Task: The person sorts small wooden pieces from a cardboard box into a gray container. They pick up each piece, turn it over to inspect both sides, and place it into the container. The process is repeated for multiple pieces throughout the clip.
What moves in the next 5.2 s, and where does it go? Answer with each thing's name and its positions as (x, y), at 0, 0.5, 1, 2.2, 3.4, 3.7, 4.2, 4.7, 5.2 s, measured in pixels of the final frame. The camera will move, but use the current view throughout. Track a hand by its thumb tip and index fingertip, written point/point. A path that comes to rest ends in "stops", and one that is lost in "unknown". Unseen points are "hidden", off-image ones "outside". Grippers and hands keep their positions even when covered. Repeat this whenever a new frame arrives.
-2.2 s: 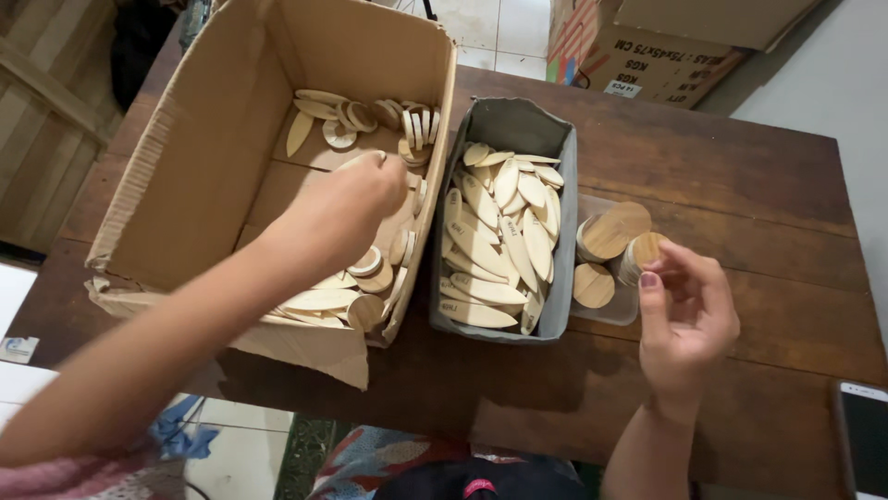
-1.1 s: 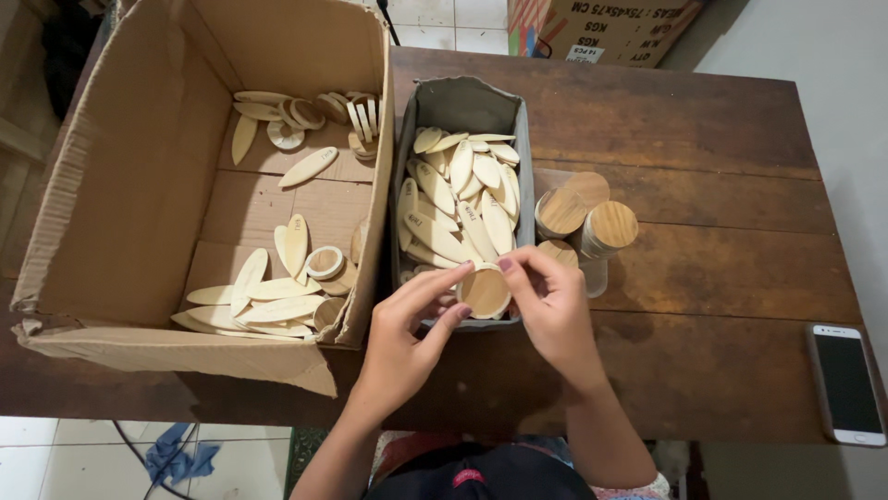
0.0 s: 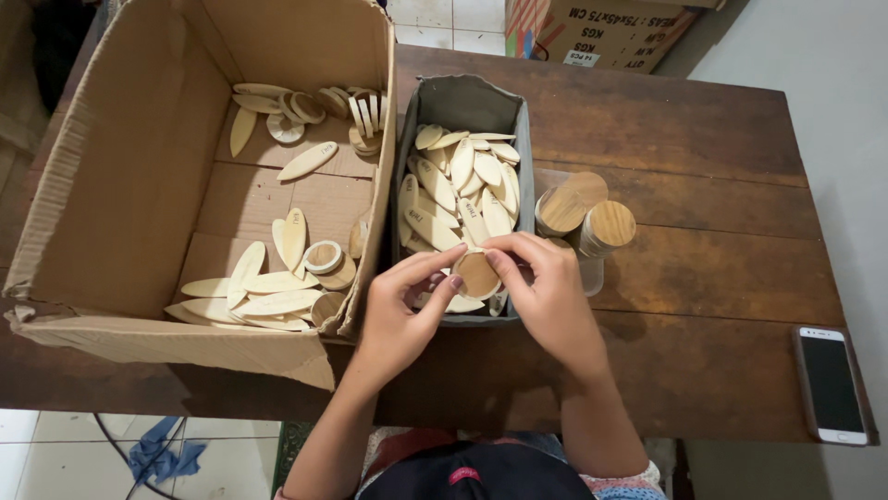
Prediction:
round wooden disc with pale rim: (476, 274) (479, 272) (479, 271) (487, 249) (488, 262) (484, 263) (619, 212) (612, 217) (612, 217)
left hand: (457, 278)/(464, 245) (465, 274)/(472, 240) (465, 264)/(472, 224) (471, 250)/(463, 235) (465, 272)/(463, 270) (463, 271)/(458, 253) (464, 304)/(455, 270) (458, 308)/(455, 280) (330, 118)/(351, 108)
right hand: (489, 250)/(473, 255) (485, 243)/(484, 256) (485, 238)/(488, 262) (507, 252)/(507, 239) (507, 264)/(513, 268) (483, 290)/(503, 247) (606, 233)/(643, 202) (607, 243)/(642, 213) (625, 230)/(652, 215)

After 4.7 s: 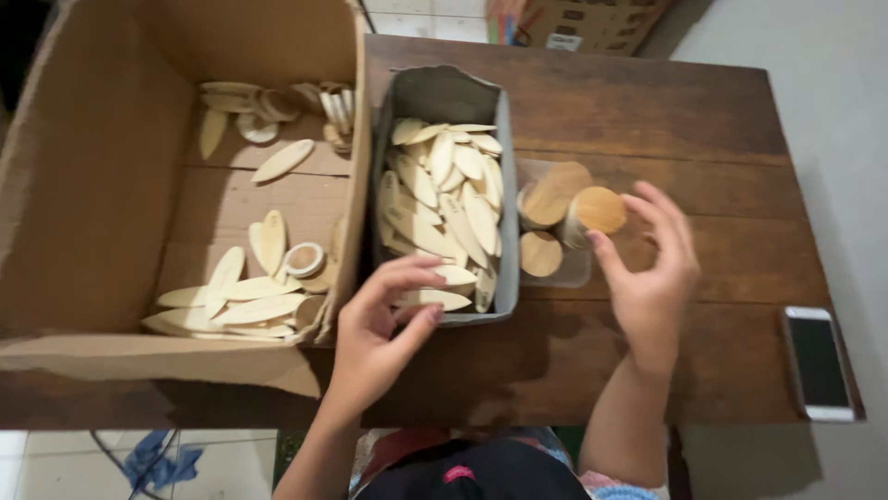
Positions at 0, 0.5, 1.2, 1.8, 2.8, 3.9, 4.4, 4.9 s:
round wooden disc with pale rim: hidden hidden hidden (318, 174) (455, 262) (468, 245) stops
left hand: (440, 307)/(436, 279) (298, 115)/(320, 103) (314, 147)/(275, 104) (344, 206)/(319, 127) (468, 291)/(425, 218) (461, 273)/(443, 233) (449, 256)/(449, 234) (448, 256)/(446, 227)
right hand: (590, 232)/(624, 200) (607, 219)/(633, 203) (593, 227)/(605, 209) (542, 238)/(552, 220) (466, 232)/(470, 246) (498, 234)/(485, 216) (495, 247)/(489, 228) (499, 238)/(497, 216)

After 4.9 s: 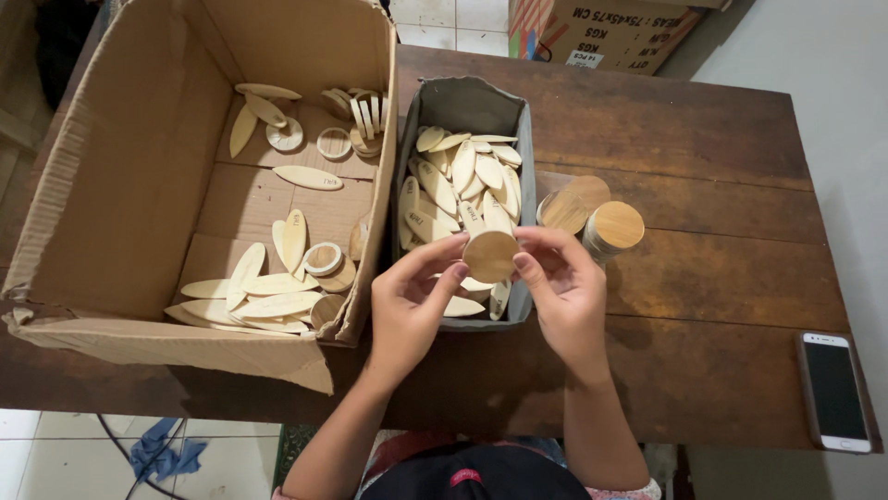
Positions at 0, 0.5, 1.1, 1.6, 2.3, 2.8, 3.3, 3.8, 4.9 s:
round wooden disc with pale rim: (491, 256) (488, 251) (493, 249) (494, 262) (482, 298) (563, 211) stops
striped light wooden disc: (333, 143) (333, 143) (333, 143) (333, 143) (333, 143) (333, 143) (333, 143) (333, 143) (355, 106)
left hand: (467, 268)/(466, 239) (464, 259)/(463, 228) (466, 261)/(470, 242) (469, 269)/(470, 279) (456, 283)/(473, 282) (430, 304)/(448, 304) (444, 329)/(455, 332) (339, 228)/(354, 200) (349, 124)/(355, 86)
right hand: (518, 252)/(517, 231) (526, 250)/(516, 228) (521, 245)/(505, 235) (517, 240)/(503, 258) (481, 332)/(492, 290) (559, 238)/(563, 188) (552, 242)/(568, 181) (482, 278)/(488, 248) (472, 314)/(464, 305)

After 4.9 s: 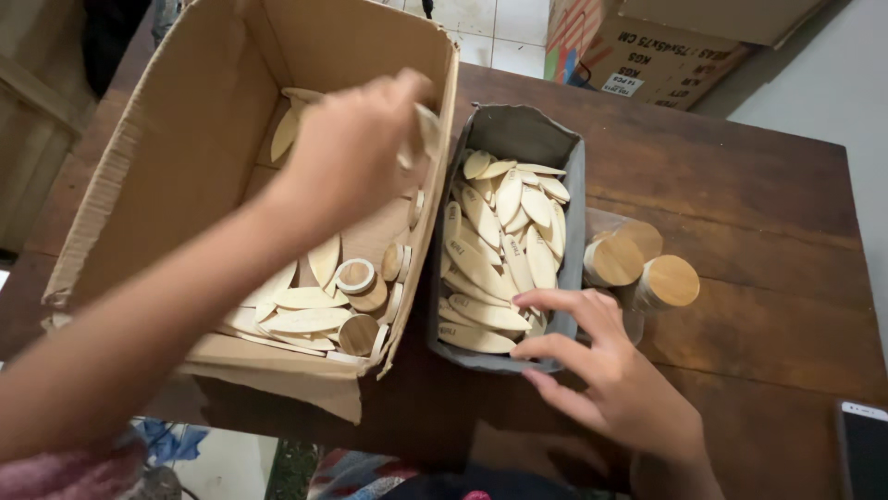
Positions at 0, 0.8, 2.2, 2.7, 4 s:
striped light wooden disc: (420, 136) (539, 306) (552, 306) (540, 298) (544, 305)
left hand: (409, 151)/(421, 114) (540, 345)/(525, 279) (523, 312)/(530, 302) (512, 302)/(515, 278) (520, 306)/(524, 289)
right hand: (526, 372)/(519, 363) (555, 338)/(575, 302) (575, 307)/(572, 295) (548, 327)/(576, 278) (577, 307)/(570, 305)

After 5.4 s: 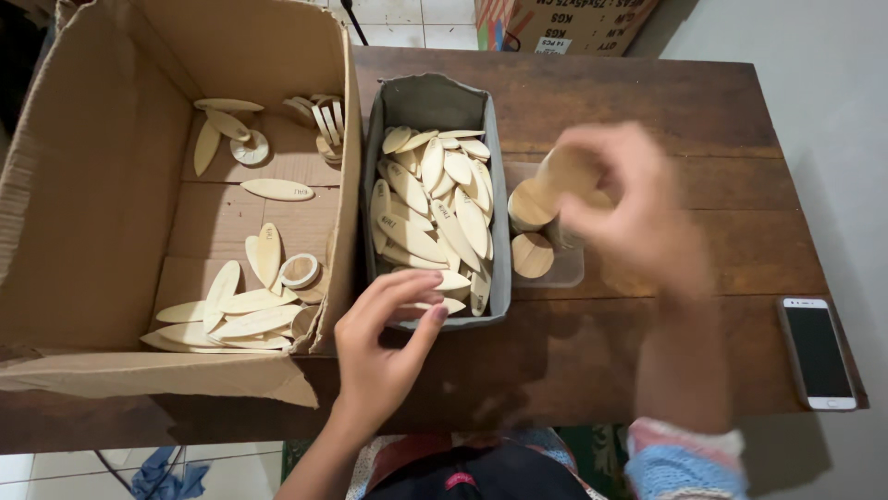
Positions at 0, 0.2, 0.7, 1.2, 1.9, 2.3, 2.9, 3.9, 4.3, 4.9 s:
striped light wooden disc: (566, 174) (575, 144) (564, 172) stops
dark wooden disc with white rim: hidden hidden hidden hidden hidden (283, 123) (447, 281) (452, 236) stops
left hand: (441, 305)/(441, 284) (428, 316)/(438, 306) (395, 346)/(403, 337) (251, 298)/(253, 281) (288, 130)/(298, 116) (262, 116)/(253, 101) (423, 287)/(419, 264) (432, 260)/(422, 219) (436, 253)/(426, 222) (430, 247)/(418, 216)
right hand: (569, 200)/(559, 143) (577, 168)/(562, 127) (568, 159)/(553, 154) (563, 151)/(554, 121) (438, 413)/(407, 377) (441, 388)/(407, 354) (449, 326)/(467, 247) (458, 266)/(477, 210) (478, 235)/(474, 222) (483, 233)/(482, 212)

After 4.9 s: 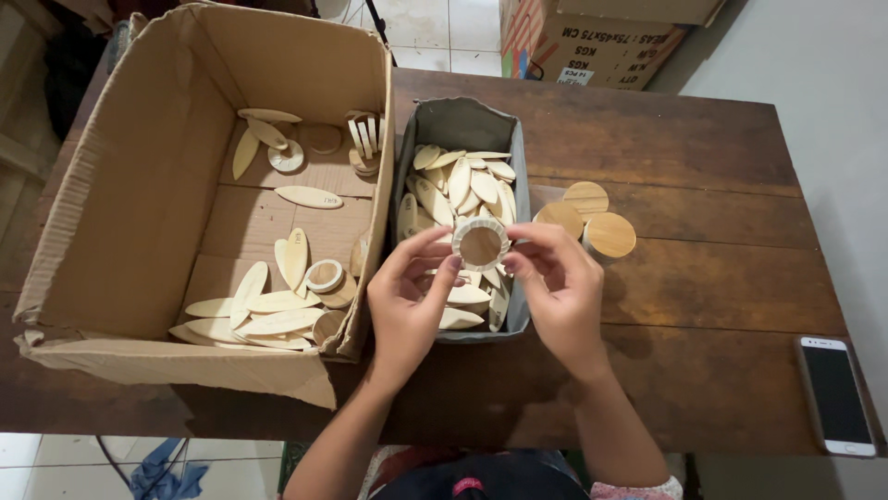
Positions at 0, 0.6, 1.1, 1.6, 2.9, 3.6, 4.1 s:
dark wooden disc with white rim: (480, 244) (478, 246) (478, 249) (484, 250) (629, 223) (612, 229) (612, 229)
left hand: (457, 259)/(448, 228) (454, 258)/(448, 229) (457, 258)/(451, 230) (459, 263)/(461, 241) (455, 349)/(459, 316) (397, 357)/(401, 339) (326, 139)/(333, 140)
right hand: (509, 249)/(510, 228) (491, 269)/(511, 230) (494, 267)/(504, 243) (508, 249)/(503, 238) (626, 247)/(643, 207) (582, 268)/(604, 231) (473, 309)/(466, 284)

